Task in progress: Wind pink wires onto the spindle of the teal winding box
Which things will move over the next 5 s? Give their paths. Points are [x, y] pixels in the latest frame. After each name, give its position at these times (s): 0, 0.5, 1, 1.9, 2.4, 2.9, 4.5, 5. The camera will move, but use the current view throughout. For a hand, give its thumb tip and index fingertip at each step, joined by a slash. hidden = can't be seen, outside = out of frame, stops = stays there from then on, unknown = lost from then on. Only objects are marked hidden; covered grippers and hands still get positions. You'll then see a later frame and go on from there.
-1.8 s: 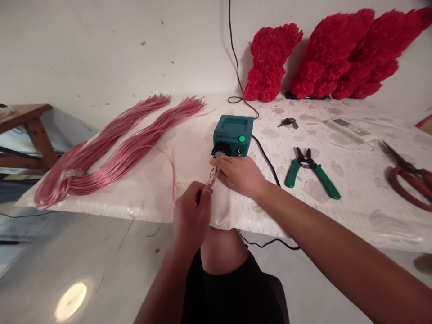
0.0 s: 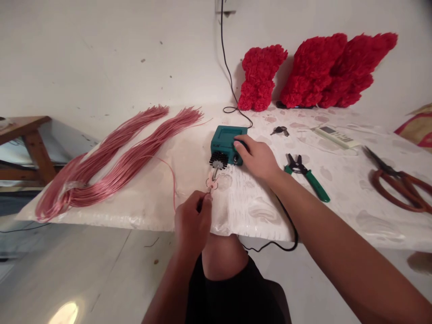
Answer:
single pink wire: [174, 184] [175, 184] [171, 194] hidden [131, 249] [158, 237] outside [69, 168]
left hand: [207, 196]/[211, 204] [208, 198]/[211, 207] [203, 219]/[208, 228] unknown
right hand: [237, 142]/[235, 139] [235, 144]/[234, 142] [236, 144]/[235, 142] [232, 150]/[235, 142] [233, 149]/[235, 143] [236, 148]/[236, 144] unknown

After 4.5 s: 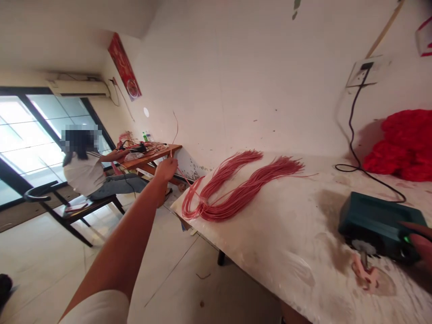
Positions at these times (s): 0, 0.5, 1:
single pink wire: [173, 148] [199, 182] [188, 193]
left hand: [183, 167]/[180, 163] [197, 187]/[194, 184] [193, 181]/[190, 178]

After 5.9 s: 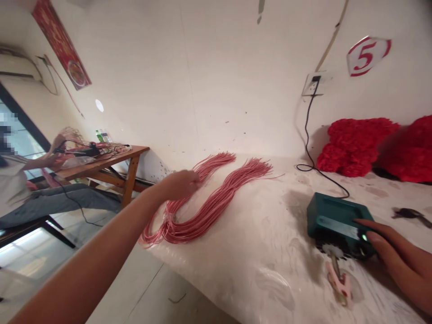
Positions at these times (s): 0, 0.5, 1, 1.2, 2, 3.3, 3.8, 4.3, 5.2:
single pink wire: hidden [207, 213] [280, 146] [283, 189] [261, 272] outside hidden hidden outside
left hand: [197, 183]/[195, 182] [208, 227]/[204, 227] [245, 172]/[244, 187] [266, 199]/[266, 214] [174, 235]/[173, 224] unknown

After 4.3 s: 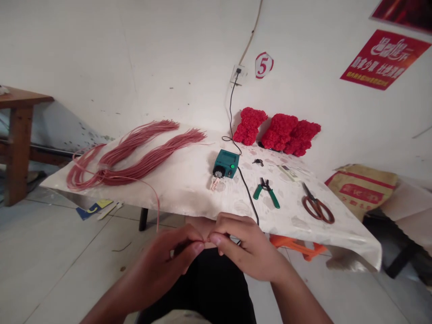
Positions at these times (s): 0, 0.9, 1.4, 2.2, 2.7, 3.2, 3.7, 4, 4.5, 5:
single pink wire: [158, 205] [182, 227] [185, 220] [185, 219] [183, 217] [183, 218] [186, 217] [182, 218] stops
left hand: [200, 243]/[197, 261] [202, 172]/[199, 181] [214, 160]/[213, 165] [209, 159]/[209, 165] [209, 162]/[208, 167] [211, 164]/[206, 172] [213, 166]/[211, 172] [210, 168]/[205, 173] [215, 168]/[211, 172] [215, 168]/[212, 172]
right hand: [211, 239]/[219, 252] [240, 179]/[237, 177] [237, 175]/[236, 164] [236, 164]/[232, 160] stops

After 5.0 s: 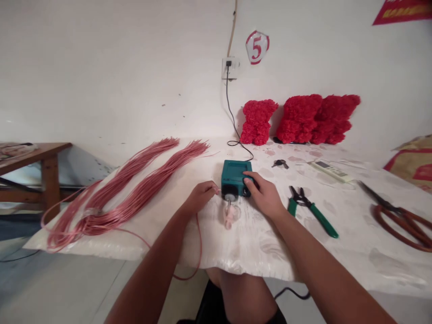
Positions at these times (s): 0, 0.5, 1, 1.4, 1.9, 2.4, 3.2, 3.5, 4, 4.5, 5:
single pink wire: [184, 278] [185, 278] [185, 278] [185, 278] [185, 278] [185, 277] [187, 279] [203, 242] [202, 220] [203, 218] [202, 224]

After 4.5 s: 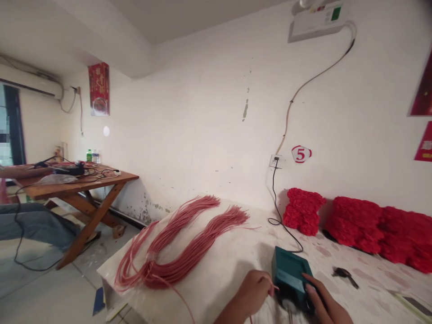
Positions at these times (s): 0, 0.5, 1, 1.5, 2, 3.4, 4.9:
single pink wire: [250, 319] outside outside outside outside outside outside

